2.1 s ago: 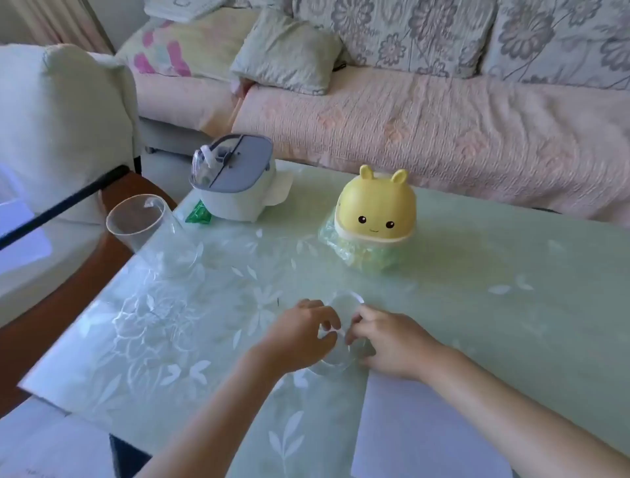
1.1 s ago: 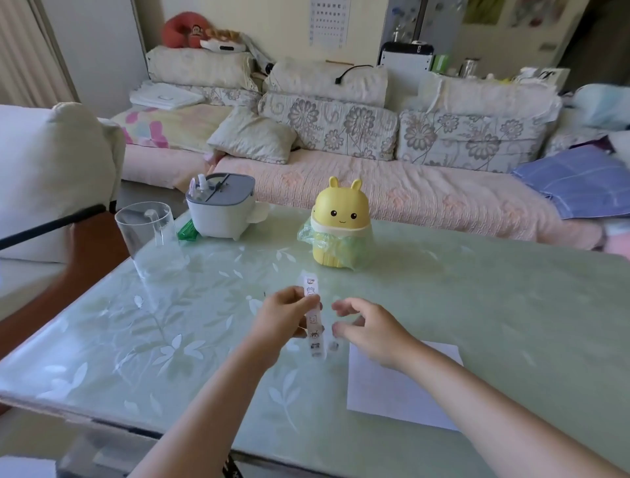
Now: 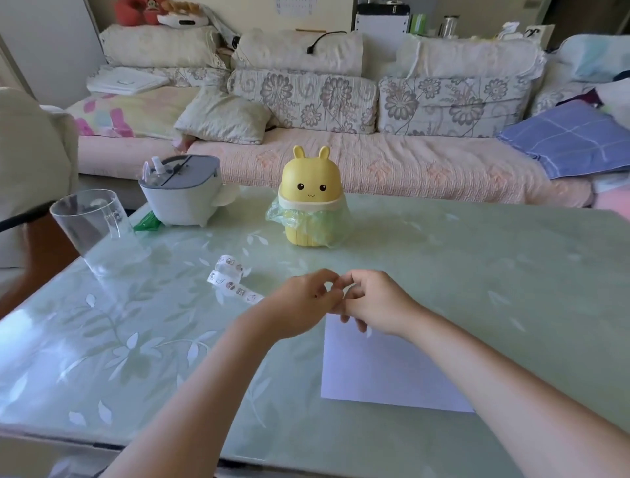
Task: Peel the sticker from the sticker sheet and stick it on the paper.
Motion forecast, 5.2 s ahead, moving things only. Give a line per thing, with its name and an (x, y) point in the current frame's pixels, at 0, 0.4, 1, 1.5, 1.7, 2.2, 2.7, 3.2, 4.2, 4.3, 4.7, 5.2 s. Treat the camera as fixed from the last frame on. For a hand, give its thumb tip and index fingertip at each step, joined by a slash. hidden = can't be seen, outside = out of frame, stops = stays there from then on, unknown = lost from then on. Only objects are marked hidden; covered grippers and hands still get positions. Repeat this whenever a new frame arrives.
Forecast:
long curled white sticker strip: (246, 294) (237, 304) (233, 305) (229, 312) (230, 315) (231, 317) (211, 327) (201, 340) stops
small cartoon sticker: hidden (367, 316) (353, 303) (342, 291) (342, 291) (350, 300) (349, 291) (344, 306) (331, 322) (331, 322) (330, 321) (336, 322)
left hand: (341, 287)/(345, 287) (314, 274)/(322, 285) (309, 277)/(325, 272) (339, 299)/(337, 305) (340, 296)/(339, 300) (353, 309)/(354, 306) (329, 301)/(335, 296) (318, 308)/(323, 286) (335, 355)/(339, 329) (335, 354)/(339, 329) (333, 345)/(336, 327) (333, 337)/(335, 315)
right hand: (328, 305)/(333, 294) (369, 301)/(361, 299) (346, 306)/(342, 303) (345, 290)/(349, 289) (348, 290)/(342, 289) (354, 302)/(349, 301) (356, 286)/(349, 290) (344, 307)/(347, 294) (329, 315)/(330, 318) (329, 318)/(330, 320) (330, 317)/(332, 317) (345, 316)/(353, 310)

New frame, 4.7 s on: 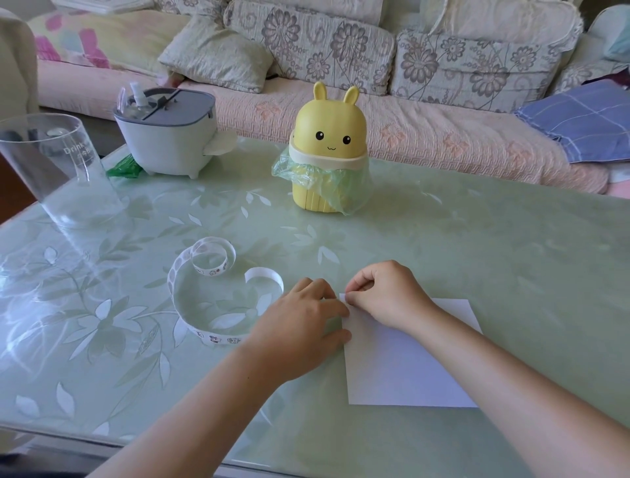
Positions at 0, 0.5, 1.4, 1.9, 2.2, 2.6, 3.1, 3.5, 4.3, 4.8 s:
long curled white sticker strip: (189, 325) (189, 325) (189, 325) (189, 325) (189, 325) (177, 290) (302, 340) (305, 343) (314, 339) (205, 294)
small cartoon sticker: hidden hidden hidden hidden hidden hidden (338, 254) (331, 275) (329, 286) (349, 272)
small cartoon sticker: hidden hidden hidden hidden hidden hidden (334, 272) (334, 295) (341, 301) hidden
small cartoon sticker: hidden hidden hidden hidden hidden hidden (335, 288) (337, 313) hidden hidden
small cartoon sticker: hidden hidden hidden hidden hidden hidden (333, 306) (337, 330) hidden hidden
left hand: (352, 329)/(354, 308) (352, 320)/(352, 293) (353, 327)/(349, 308) (349, 325)/(350, 310) (299, 294)/(273, 285) (302, 284)/(310, 281) (323, 279)/(331, 280) (320, 266)/(330, 279) (321, 272)/(328, 292) (301, 266)/(291, 285)
right hand: (345, 294)/(348, 295) (362, 294)/(371, 289) (376, 321)/(355, 302) (372, 318)/(368, 326) (347, 294)/(335, 290) (333, 283)/(323, 297) (339, 269)/(337, 275) (340, 273)/(345, 261) (338, 283)/(332, 275) (356, 272)/(355, 274)

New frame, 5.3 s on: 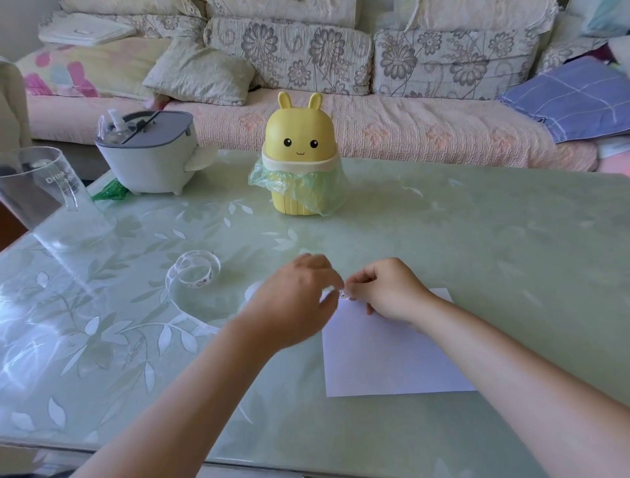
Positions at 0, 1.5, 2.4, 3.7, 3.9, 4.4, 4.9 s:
long curled white sticker strip: (185, 312) (185, 312) (185, 312) (175, 311) (178, 301) (183, 294) (264, 354)
small cartoon sticker: hidden hidden hidden hidden (295, 273) (294, 265) (310, 276)
small cartoon sticker: hidden hidden hidden hidden hidden (297, 295) (306, 307)
left hand: (332, 290)/(343, 286) (333, 317)/(337, 296) (346, 324)/(339, 294) (283, 298)/(278, 305) (292, 282)/(295, 280) (298, 301)/(307, 275) (307, 290)/(308, 276)
right hand: (349, 289)/(347, 295) (352, 314)/(344, 297) (358, 319)/(349, 296) (309, 291)/(302, 291) (311, 273)/(305, 276) (306, 276)/(306, 278) (303, 283)/(318, 258)

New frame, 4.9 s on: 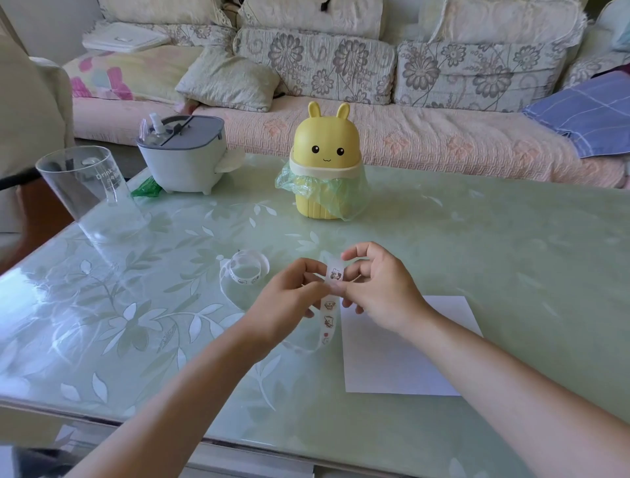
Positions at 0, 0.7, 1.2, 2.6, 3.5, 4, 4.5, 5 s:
long curled white sticker strip: (290, 346) (298, 343) (298, 343) (241, 314) stops
small cartoon sticker: (336, 275) (325, 284) (323, 290) (377, 299) stops
small cartoon sticker: (325, 288) (332, 302) (329, 302) hidden hidden hidden hidden hidden
small cartoon sticker: (330, 305) (340, 316) (337, 317) hidden hidden hidden hidden hidden
left hand: (332, 289)/(332, 276) (320, 274)/(329, 287) (312, 278)/(320, 291) (361, 319)/(376, 309) (368, 315)/(384, 289) (370, 315)/(384, 297) (377, 319)/(382, 293) (336, 285)/(337, 286)
right hand: (327, 282)/(342, 260) (330, 287)/(325, 280) (328, 292)/(326, 291) (379, 296)/(377, 298) (394, 308)/(378, 299) (401, 322)/(383, 307) (401, 322)/(383, 309) (379, 298)/(368, 292)

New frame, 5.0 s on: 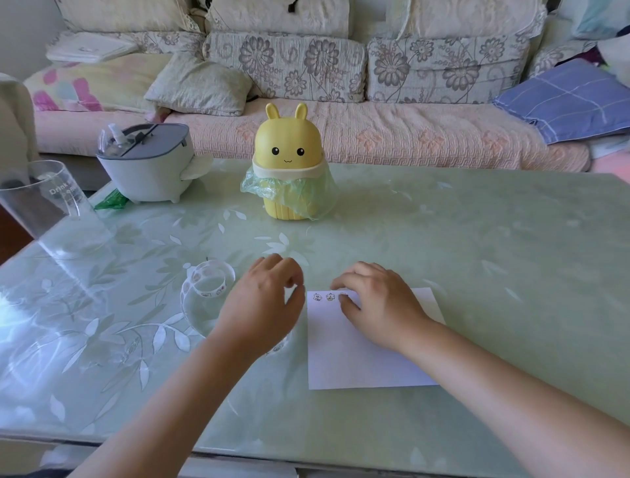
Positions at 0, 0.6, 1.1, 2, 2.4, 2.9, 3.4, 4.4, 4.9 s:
long curled white sticker strip: (188, 313) (180, 309) (181, 311) (253, 347) (255, 348) (186, 320) (191, 328) stops
small cartoon sticker: hidden hidden (294, 273) (287, 287) (285, 292) (325, 280) (362, 291) (354, 295) (357, 296)
small cartoon sticker: hidden hidden (295, 290) (296, 301) (295, 304) hidden hidden hidden hidden
left hand: (297, 285)/(298, 286) (284, 298)/(289, 299) (288, 294)/(295, 270) (279, 276)/(288, 290) (278, 280)/(287, 294) (272, 275)/(258, 298) (341, 315)/(355, 301) (340, 318)/(356, 291) (343, 319)/(351, 292)
right hand: (343, 295)/(333, 290) (303, 289)/(301, 301) (302, 272)/(299, 279) (293, 284)/(286, 278) (291, 289)/(288, 289) (327, 277)/(330, 280) (366, 290)/(366, 292) (358, 291)/(362, 287) (368, 302)/(357, 294)

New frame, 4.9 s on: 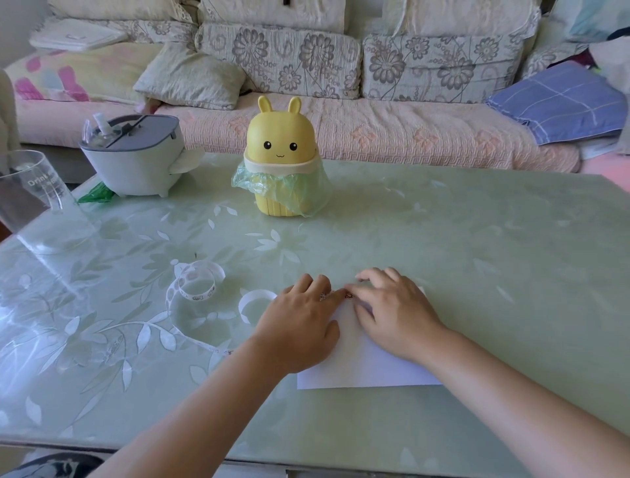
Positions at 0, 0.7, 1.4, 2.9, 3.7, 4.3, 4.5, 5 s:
long curled white sticker strip: (177, 327) (177, 327) (177, 327) (176, 311) (247, 353) (176, 325) stops
small cartoon sticker: hidden hidden hidden (292, 281) (281, 296) (300, 293) (330, 282) (365, 289)
left hand: (334, 318)/(342, 290) (342, 318)/(351, 299) (349, 321)/(353, 301) (278, 305)/(292, 271) (274, 286)/(284, 299) (263, 288)/(251, 308) (269, 267)/(255, 284) (347, 314)/(359, 297)
right hand: (360, 300)/(349, 292) (368, 314)/(355, 293) (369, 312)/(353, 304) (299, 276)/(303, 266) (285, 297)/(281, 290) (303, 289)/(305, 294) (330, 282)/(336, 286) (366, 288)/(369, 291)

